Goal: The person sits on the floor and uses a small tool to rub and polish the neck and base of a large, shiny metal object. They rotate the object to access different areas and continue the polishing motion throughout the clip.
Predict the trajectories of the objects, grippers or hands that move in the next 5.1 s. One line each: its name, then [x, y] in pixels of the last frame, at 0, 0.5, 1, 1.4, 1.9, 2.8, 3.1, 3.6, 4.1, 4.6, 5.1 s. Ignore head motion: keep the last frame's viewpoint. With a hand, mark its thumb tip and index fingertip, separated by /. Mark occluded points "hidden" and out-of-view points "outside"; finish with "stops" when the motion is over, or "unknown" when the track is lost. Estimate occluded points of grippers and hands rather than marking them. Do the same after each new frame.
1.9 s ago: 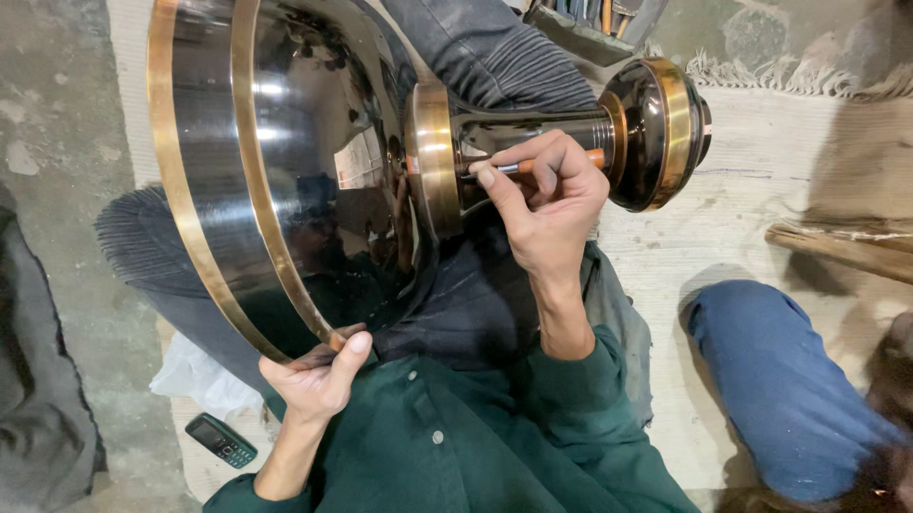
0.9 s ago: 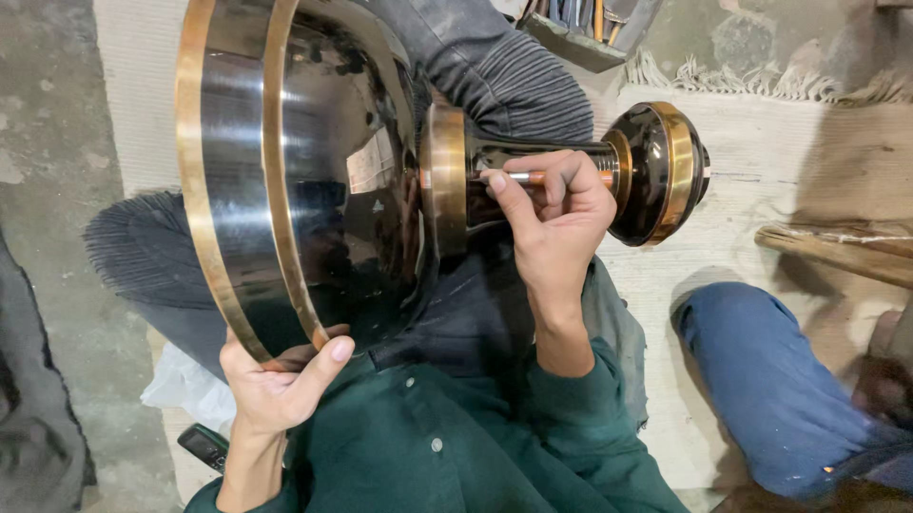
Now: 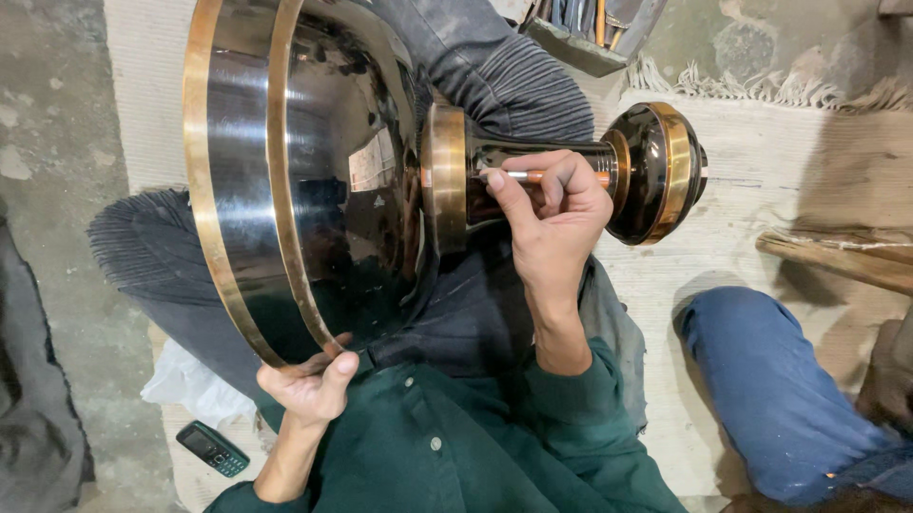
left hand: [351, 351]/[343, 343] [352, 349]/[343, 341] [340, 341]/[335, 335] [335, 338]/[328, 328] [353, 334]/[343, 332] [341, 329]/[324, 320] [371, 336]/[361, 341] [361, 334]/[352, 336] [346, 331]/[328, 317] [361, 337]/[351, 339] [351, 328]/[342, 328]

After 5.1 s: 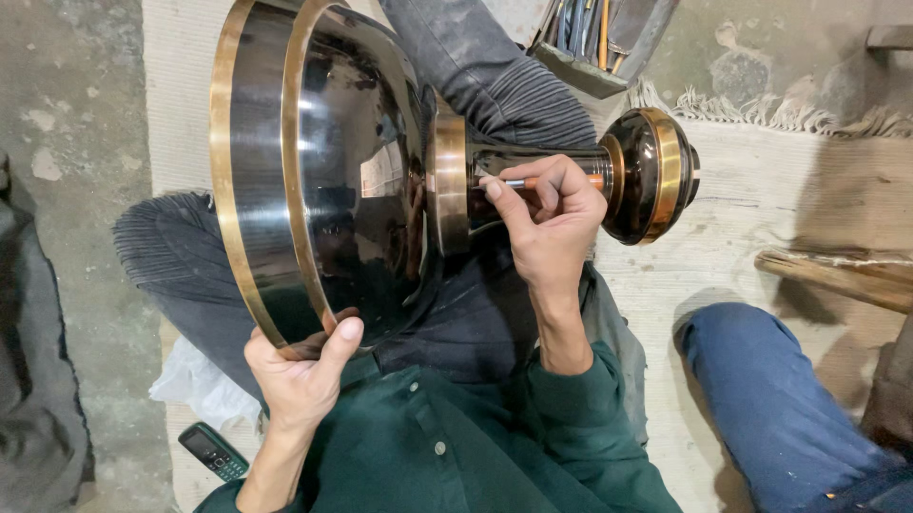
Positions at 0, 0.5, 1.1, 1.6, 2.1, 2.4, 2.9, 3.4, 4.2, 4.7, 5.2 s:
left hand: [353, 320]/[344, 320] [368, 337]/[358, 334] [360, 325]/[350, 328] [352, 329]/[341, 318] [358, 329]/[348, 332] [346, 321]/[337, 312] [368, 328]/[355, 322] [349, 317]/[340, 308] [360, 324]/[352, 327] [346, 304]/[339, 300] [355, 329]/[346, 325]

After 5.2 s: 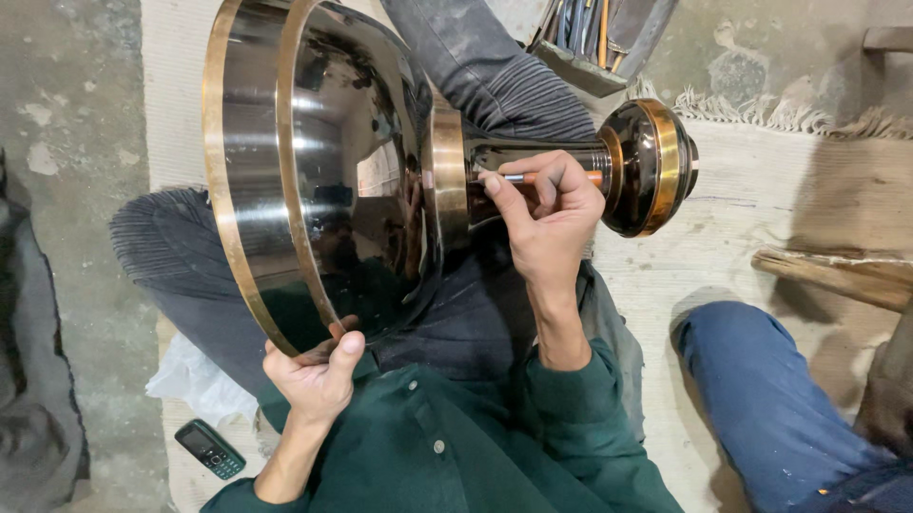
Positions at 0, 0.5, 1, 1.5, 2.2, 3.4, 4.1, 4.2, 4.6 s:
small orange-handled tool: [534, 177] [534, 179] [535, 183] [536, 180] [541, 180] [544, 185] [545, 192] [545, 192] [734, 248]
left hand: [355, 332]/[345, 327] [345, 328]/[338, 319] [348, 325]/[343, 318] [347, 323]/[337, 314] [341, 308]/[333, 300] [338, 292]/[329, 288] [338, 291]/[329, 288] [338, 293]/[330, 290] [338, 307]/[330, 291]
right hand: [491, 177]/[536, 204] [494, 180]/[538, 206] [493, 182]/[538, 211] [496, 181]/[540, 210] [499, 181]/[545, 210] [502, 187]/[548, 215] [505, 192]/[556, 223] [504, 193]/[553, 223] [687, 233]/[726, 241]

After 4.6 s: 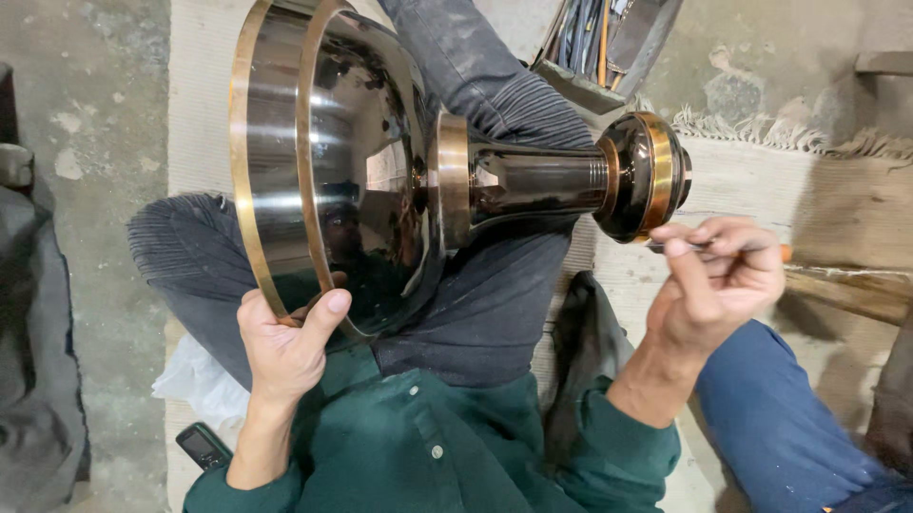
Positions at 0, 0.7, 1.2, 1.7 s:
large shiny dark metal vase with brass bands: [404, 178] [400, 184] [407, 178] [439, 188]
small orange-handled tool: [720, 249] [701, 234] [690, 226] [695, 247]
left hand: [343, 294]/[337, 280] [339, 300]/[333, 290] [347, 289]/[334, 277] [185, 239]/[114, 247]
right hand: [675, 236]/[713, 243] [514, 249]/[553, 197] [679, 209]/[687, 181] [674, 225]/[666, 239]

